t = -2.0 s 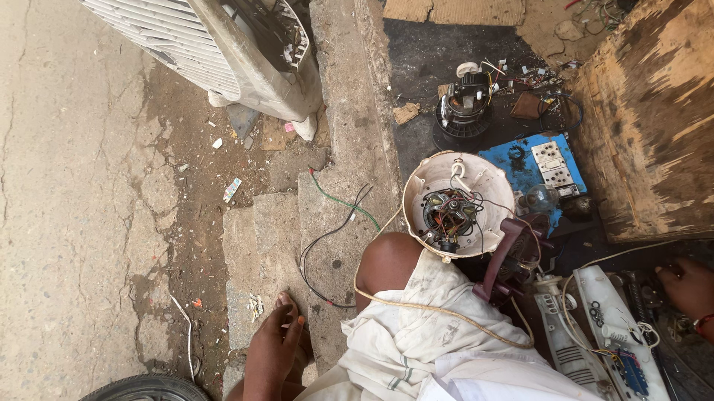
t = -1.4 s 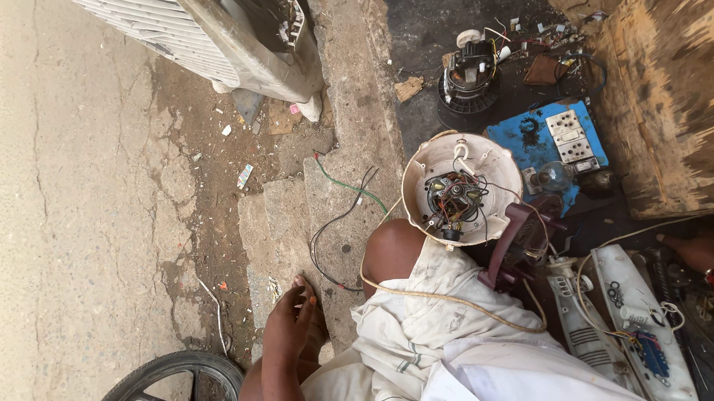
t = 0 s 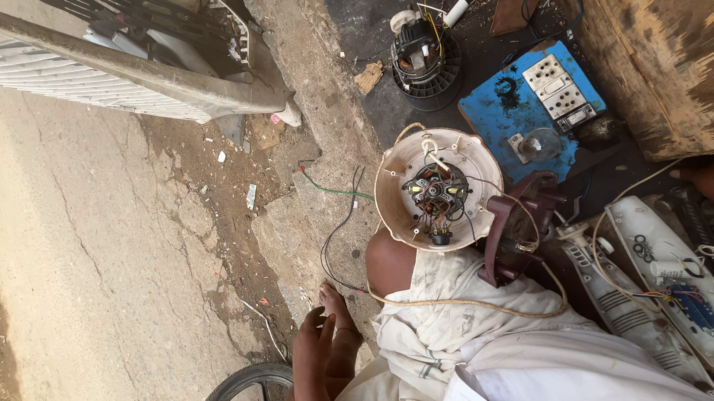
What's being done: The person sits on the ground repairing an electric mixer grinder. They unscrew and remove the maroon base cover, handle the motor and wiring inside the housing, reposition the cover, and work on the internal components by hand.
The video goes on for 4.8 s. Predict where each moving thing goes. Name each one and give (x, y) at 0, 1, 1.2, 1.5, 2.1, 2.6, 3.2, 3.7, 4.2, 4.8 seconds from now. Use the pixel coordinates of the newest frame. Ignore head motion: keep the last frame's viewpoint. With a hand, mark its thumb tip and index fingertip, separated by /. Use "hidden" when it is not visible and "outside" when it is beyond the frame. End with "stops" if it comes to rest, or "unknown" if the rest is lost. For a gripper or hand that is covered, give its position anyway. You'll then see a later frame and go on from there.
left hand: (332, 316)/(322, 308) (371, 298)/(370, 286) (475, 295)/(460, 295) (482, 281)/(473, 259) (468, 273)/(462, 261) (471, 269)/(468, 260) (470, 274)/(466, 262) (344, 320)/(330, 302) (324, 332)/(315, 321) (319, 324)/(310, 317)
right hand: (637, 156)/(639, 153) (633, 157)/(637, 129) (632, 155)/(634, 110) (631, 153)/(633, 108) (622, 151)/(628, 109) (621, 153)/(628, 116) (623, 155)/(631, 122) (632, 162)/(662, 125) (632, 160)/(672, 140) (641, 163)/(671, 145)

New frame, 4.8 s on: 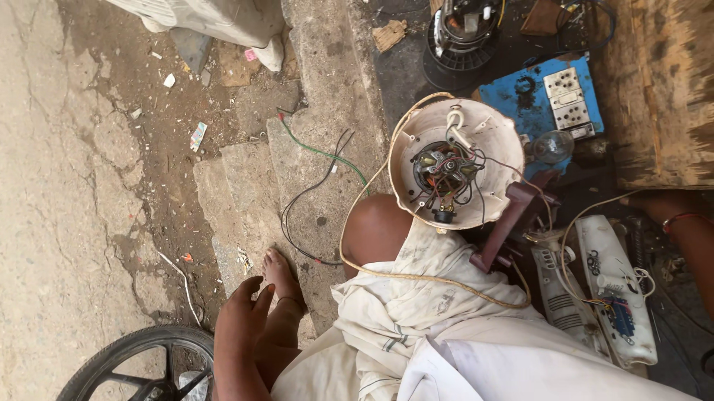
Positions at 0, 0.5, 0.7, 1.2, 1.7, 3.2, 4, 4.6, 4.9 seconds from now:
maroon round base cover: (515, 221) (515, 221) (515, 221) (515, 221) (518, 206) (524, 199) (483, 221) (465, 216) (461, 214)
left hand: (272, 287)/(260, 278) (274, 285)/(261, 277) (287, 279)/(277, 268) (460, 240)/(452, 221) (497, 209)/(481, 190) (504, 217)/(490, 220) (441, 178)/(436, 173) (429, 163)/(437, 163) (419, 170)/(432, 161)
right hand: (600, 192)/(623, 183) (600, 197)/(640, 173) (599, 195)/(640, 159) (629, 202)/(656, 196) (561, 210)/(551, 199) (539, 206)/(532, 194) (537, 267)/(524, 247) (523, 269)/(506, 246) (522, 266)/(503, 245)

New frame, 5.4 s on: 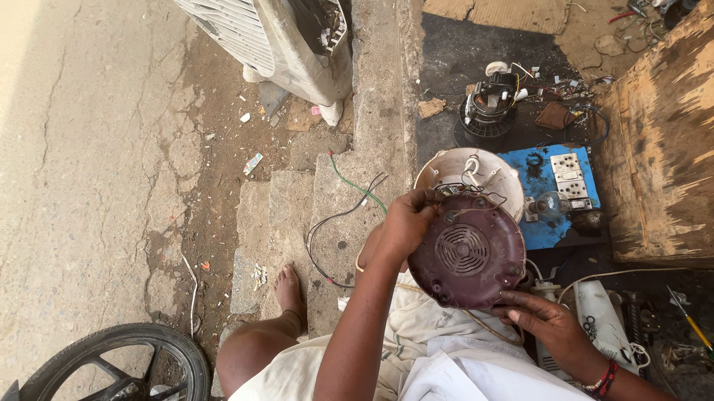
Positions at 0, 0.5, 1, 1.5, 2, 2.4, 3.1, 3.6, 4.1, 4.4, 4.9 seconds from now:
thin motor lead wire: hidden hidden hidden hidden (464, 199) (466, 202) (472, 190) (475, 189) (470, 196) stops
left hand: (437, 208)/(443, 198) (435, 210)/(435, 202) (414, 269)/(397, 251) (408, 266)/(405, 252) (407, 255)/(404, 241) (405, 248)/(403, 234) (415, 237)/(412, 227) stops
right hand: (516, 312)/(502, 295) (512, 313)/(498, 296) (509, 315)/(494, 300) (564, 259)/(553, 245) (469, 197)/(461, 190) (474, 200)/(466, 197) (481, 187)/(472, 183) (479, 188)/(478, 182) (474, 199)/(473, 190) stops

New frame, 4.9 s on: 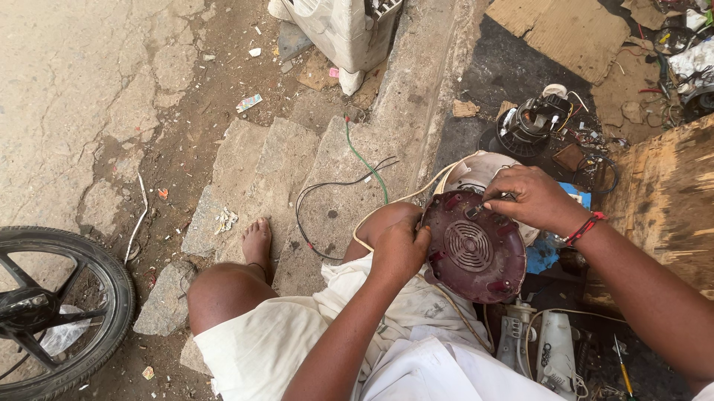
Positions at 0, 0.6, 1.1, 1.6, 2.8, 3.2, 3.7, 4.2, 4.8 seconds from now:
left hand: (425, 229)/(421, 219) (426, 229)/(421, 219) (425, 230)/(420, 219) (426, 230)/(422, 218) (429, 224)/(423, 220) (435, 221)/(418, 206) (478, 210)/(473, 197) (475, 207)/(472, 200) (471, 205)/(469, 198)

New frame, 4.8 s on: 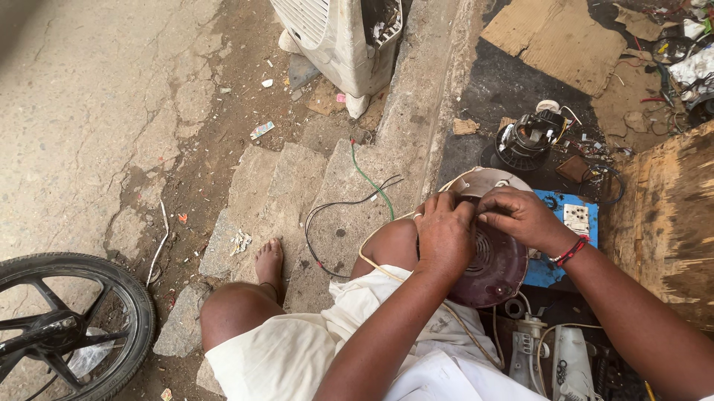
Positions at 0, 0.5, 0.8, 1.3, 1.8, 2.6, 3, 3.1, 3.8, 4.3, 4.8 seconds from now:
left hand: (471, 220)/(469, 213) (473, 218)/(467, 214) (473, 222)/(470, 215) (473, 224)/(470, 217) (442, 237)/(427, 214) (423, 245)/(419, 222) (423, 245)/(419, 222) (422, 245)/(418, 222) (423, 244)/(417, 222) (475, 228)/(466, 206) (474, 217)/(469, 212)

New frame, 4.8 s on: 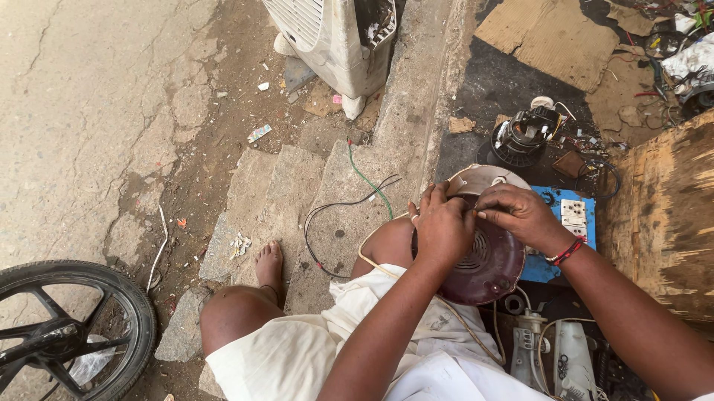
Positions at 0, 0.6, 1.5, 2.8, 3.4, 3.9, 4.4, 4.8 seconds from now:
maroon round base cover: (470, 248) (469, 250) (463, 263) (462, 289) (460, 292) (459, 291) (462, 293) (469, 281)
thin motor lead wire: (475, 213) (475, 214) (504, 200) (497, 195) (494, 213) (494, 217) (484, 222) (473, 221)
left hand: (471, 215)/(466, 210) (469, 217)/(467, 211) (407, 248)/(408, 234) (408, 273)/(409, 259) (405, 275)/(408, 263) (403, 275)/(405, 262) (405, 271)/(408, 260) (416, 251)/(419, 242)
right hand: (478, 213)/(474, 207) (475, 214)/(472, 206) (508, 193)/(500, 190) (497, 190)/(490, 184) (498, 209)/(495, 193) (497, 217)/(497, 211) (491, 223)/(492, 217) (480, 225)/(476, 213)

